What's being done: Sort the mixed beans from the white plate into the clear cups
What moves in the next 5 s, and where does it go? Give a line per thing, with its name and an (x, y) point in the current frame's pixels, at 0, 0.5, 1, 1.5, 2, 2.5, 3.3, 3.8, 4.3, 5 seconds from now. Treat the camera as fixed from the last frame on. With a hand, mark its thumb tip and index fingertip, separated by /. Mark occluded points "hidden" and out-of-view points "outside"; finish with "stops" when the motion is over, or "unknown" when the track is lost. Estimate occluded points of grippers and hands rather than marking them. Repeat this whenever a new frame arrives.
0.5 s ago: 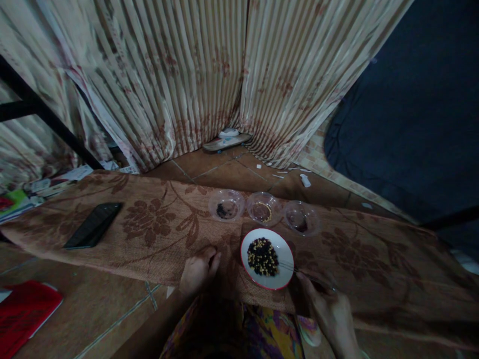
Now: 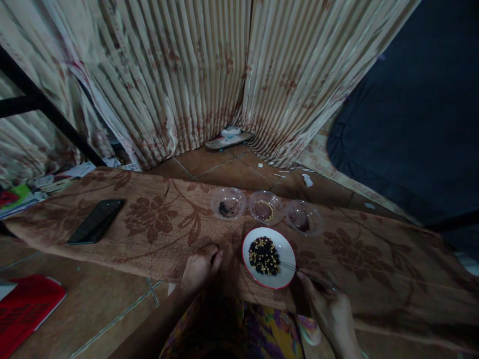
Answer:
metal tweezers: (307, 276) (307, 276) (307, 276) (306, 276) (306, 276) (305, 275) (313, 274) (334, 239) (312, 280) (303, 272)
right hand: (302, 275)/(299, 275) (302, 276)/(300, 275) (301, 277)/(299, 275) (300, 277)/(297, 275) (300, 276)/(298, 275) (298, 273)/(296, 274) (307, 273)/(306, 273) (327, 234)/(327, 236) (306, 280)/(302, 277) (297, 272)/(294, 271)

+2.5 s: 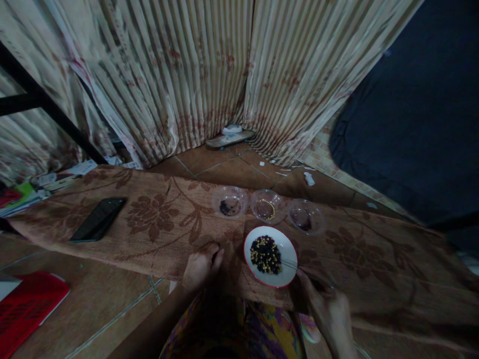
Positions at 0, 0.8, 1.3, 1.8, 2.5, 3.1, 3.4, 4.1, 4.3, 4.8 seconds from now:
metal tweezers: (307, 274) (315, 273) (337, 238) (314, 279) (305, 271) (303, 270) (303, 270) (321, 270) (345, 250) (345, 258)
right hand: (300, 272)/(298, 272) (309, 272)/(307, 272) (330, 233)/(329, 236) (308, 279)/(304, 276) (299, 271)/(296, 270) (298, 270)/(295, 270) (299, 269)/(294, 270) (314, 268)/(309, 267) (334, 246)/(330, 243) (329, 251)/(328, 251)

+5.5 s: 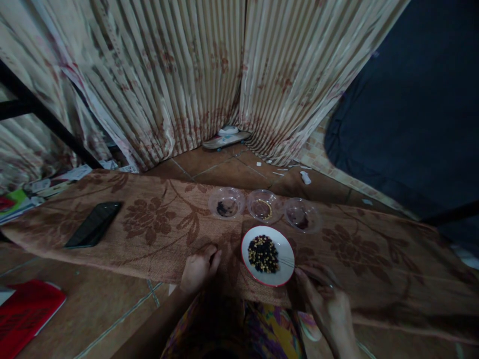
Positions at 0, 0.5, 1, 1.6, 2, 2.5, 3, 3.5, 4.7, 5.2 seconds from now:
metal tweezers: (305, 273) (303, 271) (303, 272) (347, 242) (336, 255) (310, 273) (292, 264) (280, 283) (290, 259) (279, 252)
right hand: (300, 272)/(297, 272) (298, 271)/(296, 271) (299, 272)/(294, 271) (335, 238)/(332, 238) (321, 248)/(320, 250) (302, 272)/(301, 270) (289, 262)/(286, 261) (272, 281)/(266, 277) (282, 257)/(280, 257) (275, 252)/(272, 252)

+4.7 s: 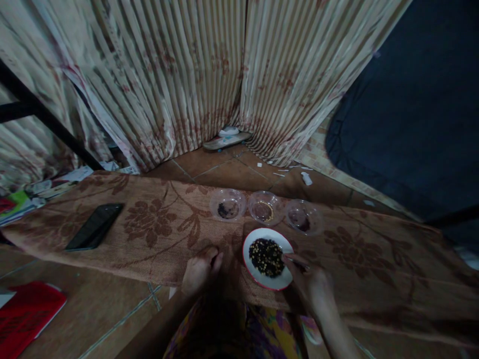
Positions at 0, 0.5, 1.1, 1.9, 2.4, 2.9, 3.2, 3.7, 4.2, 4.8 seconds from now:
metal tweezers: (293, 262) (282, 256) (285, 272) (282, 262) (318, 278) (311, 278) (311, 277) (324, 264) (319, 236) (318, 286)
right hand: (285, 260)/(283, 260) (277, 255)/(275, 255) (274, 269)/(270, 268) (278, 263)/(273, 262) (310, 274)/(308, 272) (305, 278)/(302, 275) (307, 276)/(303, 274) (311, 258)/(309, 259) (304, 232)/(305, 231) (311, 286)/(310, 282)

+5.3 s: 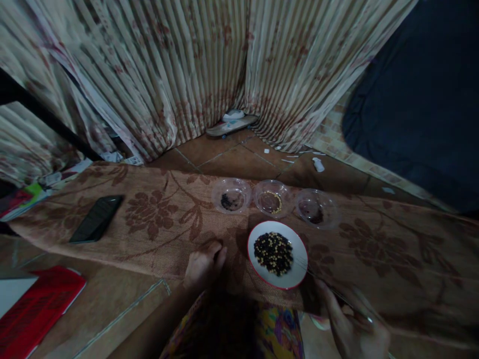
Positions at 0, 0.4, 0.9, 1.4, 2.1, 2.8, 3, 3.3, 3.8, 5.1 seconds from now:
metal tweezers: (330, 291) (323, 298) (317, 295) (320, 294) (313, 288) (311, 289) (312, 289) (317, 290) (324, 219) (309, 271)
right hand: (321, 289)/(322, 285) (315, 296)/(314, 294) (308, 293)/(308, 290) (310, 292)/(309, 288) (302, 287)/(300, 284) (299, 286)/(297, 284) (300, 287)/(298, 285) (304, 287)/(302, 284) (309, 212)/(306, 211) (298, 270)/(297, 265)

